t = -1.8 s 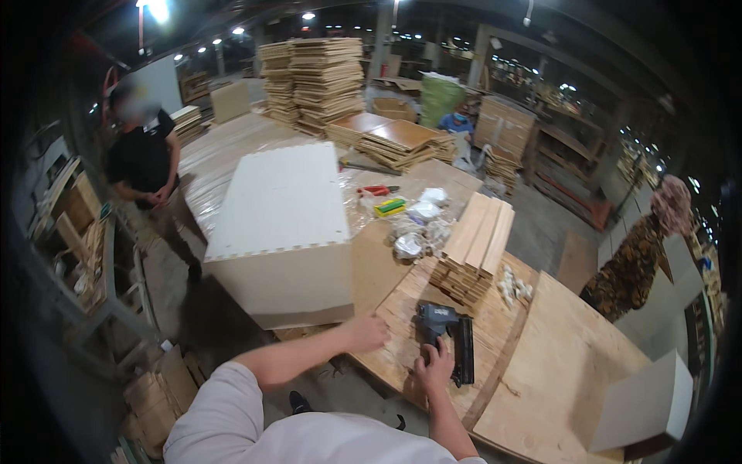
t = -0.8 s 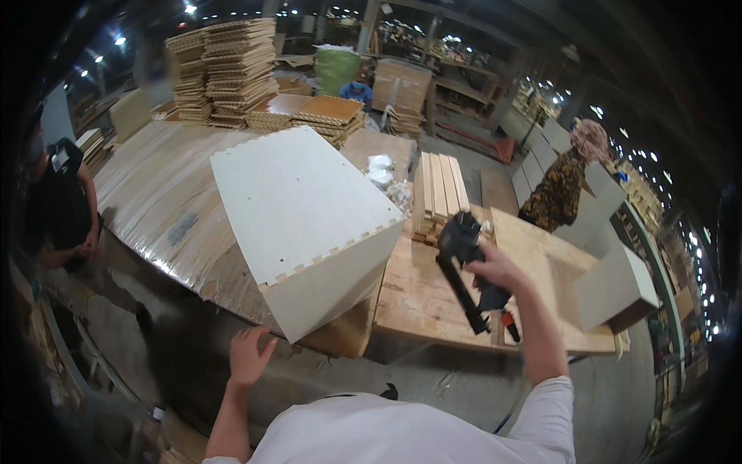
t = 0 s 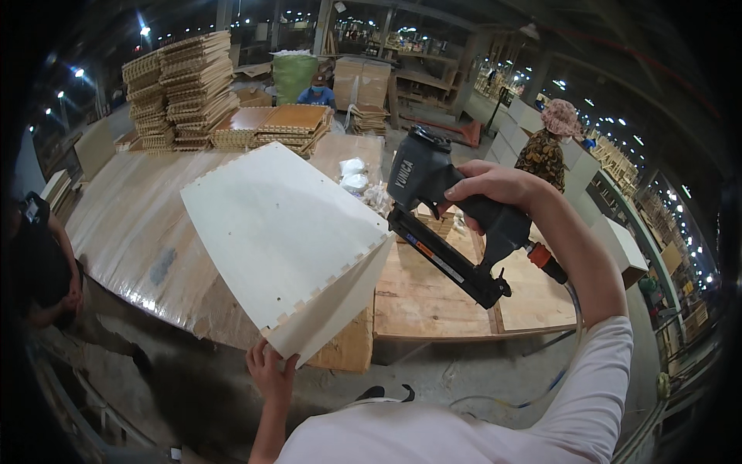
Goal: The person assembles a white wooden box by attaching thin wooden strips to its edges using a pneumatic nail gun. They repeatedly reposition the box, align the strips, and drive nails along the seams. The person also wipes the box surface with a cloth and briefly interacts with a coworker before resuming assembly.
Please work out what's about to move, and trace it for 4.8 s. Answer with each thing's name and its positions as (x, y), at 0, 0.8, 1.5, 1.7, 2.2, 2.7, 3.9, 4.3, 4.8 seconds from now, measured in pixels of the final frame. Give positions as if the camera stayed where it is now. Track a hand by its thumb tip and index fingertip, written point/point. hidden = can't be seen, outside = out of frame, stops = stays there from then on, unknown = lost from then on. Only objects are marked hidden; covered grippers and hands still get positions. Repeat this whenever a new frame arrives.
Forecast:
white wooden drawer box: (290, 244) (286, 253) (273, 264) (272, 266) (258, 272) (228, 294) (282, 250) (226, 270) (314, 235)
black pneumatic nail gun: (452, 209) (445, 210) (417, 232) (419, 229) (385, 250) (325, 282) (404, 310) (332, 201) (439, 192)
left hand: (295, 358)/(280, 358) (297, 357)/(282, 359) (298, 355)/(283, 359) (298, 355)/(283, 359) (292, 361)/(280, 363) (270, 383)/(262, 382) (176, 232)/(182, 223) (177, 383)/(174, 387) (394, 309)/(384, 295)
right hand: (450, 195)/(447, 199) (442, 205)/(440, 200) (418, 229)/(415, 222) (419, 229)/(415, 222) (388, 254)/(386, 244) (333, 299)/(330, 281) (410, 340)/(410, 324) (328, 212)/(325, 195) (446, 202)/(438, 186)

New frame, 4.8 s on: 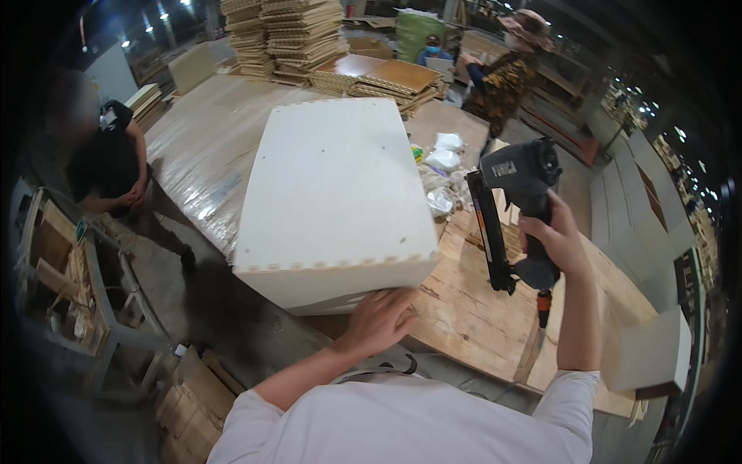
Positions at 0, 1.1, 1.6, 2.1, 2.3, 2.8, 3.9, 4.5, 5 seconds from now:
white wooden drawer box: (336, 209) (315, 219) (315, 219) (315, 219) (315, 219) (315, 219) (374, 211) (275, 159) (266, 157)
black pneumatic nail gun: (518, 206) (508, 249) (453, 248) (388, 246) (343, 245) (312, 248) (496, 312) stops
left hand: (417, 315)/(414, 295) (315, 347)/(317, 334) (308, 351)/(308, 338) (296, 355)/(295, 343) (291, 357)/(290, 346) (284, 360)/(283, 349) (279, 232)/(286, 225) (199, 145)/(217, 140) (293, 237)/(292, 232)
right hand: (521, 222)/(520, 198) (512, 249)/(515, 234) (447, 254)/(454, 234) (384, 260)/(398, 240) (337, 262)/(354, 238) (306, 265)/(327, 238) (494, 315)/(498, 309) (496, 314)/(502, 303) (492, 298)/(494, 297)

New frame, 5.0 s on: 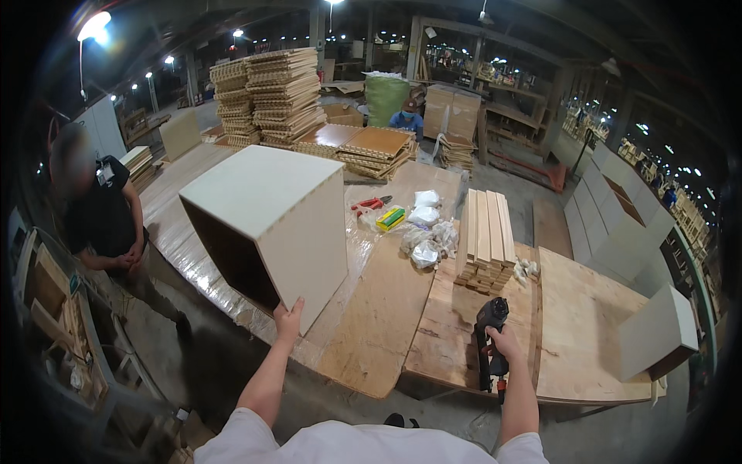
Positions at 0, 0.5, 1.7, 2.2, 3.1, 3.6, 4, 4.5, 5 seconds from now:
white wooden drawer box: (269, 226) (310, 260) (330, 278) (326, 276) (321, 278) (299, 282) (332, 272) (271, 303) (265, 265)
black pneumatic nail gun: (490, 336) (493, 338) (473, 265) (424, 281) (368, 303) (300, 324) (469, 314) (490, 339) (481, 335)
left hand: (300, 297)/(298, 294) (254, 261)/(264, 260) (255, 260)/(281, 258) (255, 260)/(280, 257) (259, 256)/(279, 256) (255, 259)/(281, 255) (267, 261)/(294, 261) (240, 345)/(249, 317) (294, 216)/(292, 205)
right hand: (486, 327)/(488, 327) (490, 335)/(492, 330) (465, 248)/(475, 249) (418, 273)/(428, 267) (359, 297)/(376, 305) (293, 330)/(310, 328) (482, 316)/(474, 299) (482, 339)/(486, 332) (476, 333)/(478, 329)

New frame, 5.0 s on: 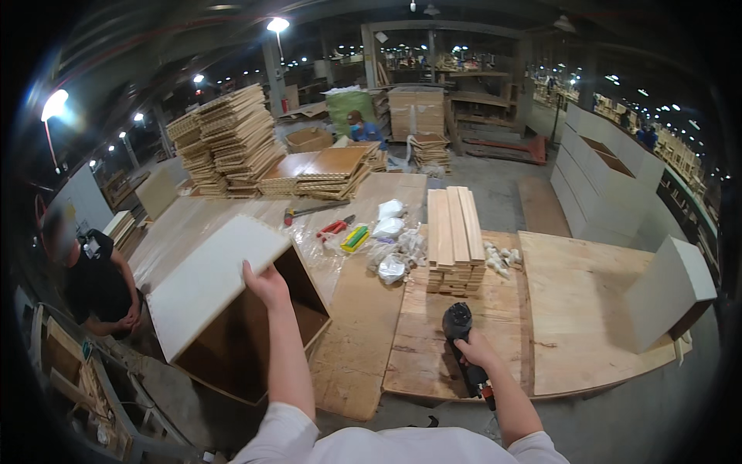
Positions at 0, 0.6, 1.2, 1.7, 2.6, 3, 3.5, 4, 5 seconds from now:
white wooden drawer box: (238, 307) (258, 299) (266, 299) (304, 314) (303, 315) (305, 316) (298, 317) (291, 319) (301, 311)
black pneumatic nail gun: (464, 342) (470, 342) (466, 341) (460, 319) (382, 333) (335, 338) (287, 352) (242, 359) (464, 311)
left hand: (244, 260)/(244, 250) (253, 392)/(252, 387) (233, 365)/(219, 363) (279, 399)/(265, 393) (279, 396)/(266, 394) (281, 395)/(268, 393) (281, 395)/(268, 393) (282, 399)/(269, 393) (282, 423)/(274, 418)
right hand: (456, 341)/(459, 335) (462, 342)/(467, 339) (458, 338)/(463, 337) (458, 307)/(468, 302) (377, 306)/(402, 309) (336, 314)/(367, 315) (292, 332)/(325, 334) (256, 346)/(281, 341) (474, 294)/(475, 290)

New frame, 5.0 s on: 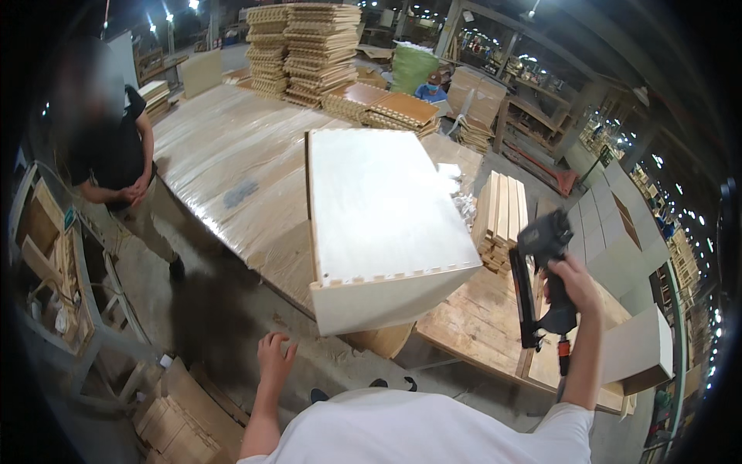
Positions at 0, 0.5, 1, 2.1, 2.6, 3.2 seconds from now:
white wooden drawer box: (383, 230) (374, 223) (370, 227) (365, 206) (405, 214) (389, 209)
black pneumatic nail gun: (543, 273) (496, 317) stops
small plastic bag of white glue: (441, 223) (441, 223) (441, 223) (441, 223) (436, 226) (481, 222)
left hand: (294, 347)/(286, 340) (291, 292)/(283, 283) (282, 203)/(284, 207) (254, 170)/(229, 185) (252, 241)/(270, 237) (262, 225)/(281, 224)
right hand: (552, 262)/(549, 261) (487, 322)/(500, 310) (463, 307)/(464, 295) (419, 237)/(404, 241) (435, 231)/(435, 233) (491, 222)/(485, 217)

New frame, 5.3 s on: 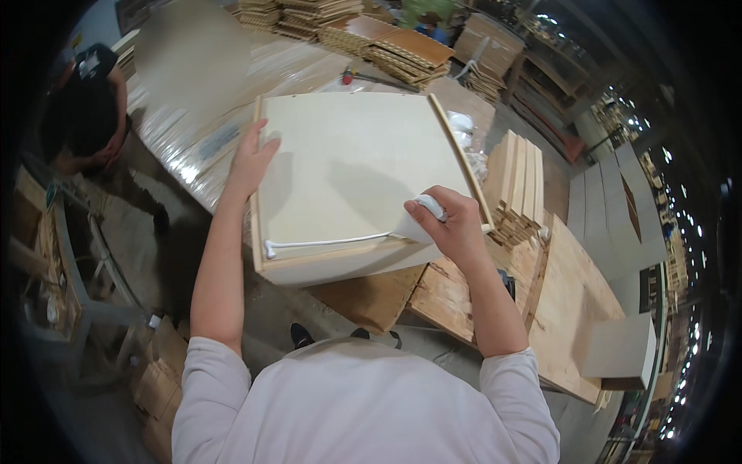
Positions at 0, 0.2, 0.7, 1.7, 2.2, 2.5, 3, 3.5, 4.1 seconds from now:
white wooden drawer box: (359, 186) (359, 184) (362, 187) (343, 184) (340, 183) (351, 181) (350, 181) (371, 202) (371, 202)
small plastic bag of white glue: (422, 218) (477, 214) (508, 213) (458, 194) (473, 186) (473, 186) (473, 186) hidden hidden
thin wooden strip: (521, 174) (521, 174) (521, 174) (521, 174) (521, 174) (531, 182) (528, 186) (324, 87) (294, 200)
left hand: (281, 139)/(270, 118) (278, 138)/(269, 118) (275, 138)/(269, 122) (257, 143)/(254, 123) (251, 144)/(241, 120) (262, 139)/(251, 116) (262, 141)/(250, 114) (428, 171)/(413, 122) (350, 210)/(361, 194)
right hand: (406, 206)/(422, 209) (464, 199)/(476, 206) (495, 197)/(507, 204) (469, 200)/(452, 192) (509, 205)/(520, 204) (526, 209)/(530, 206) (526, 231)/(523, 225) (474, 197)/(459, 184) (438, 194)/(447, 173)

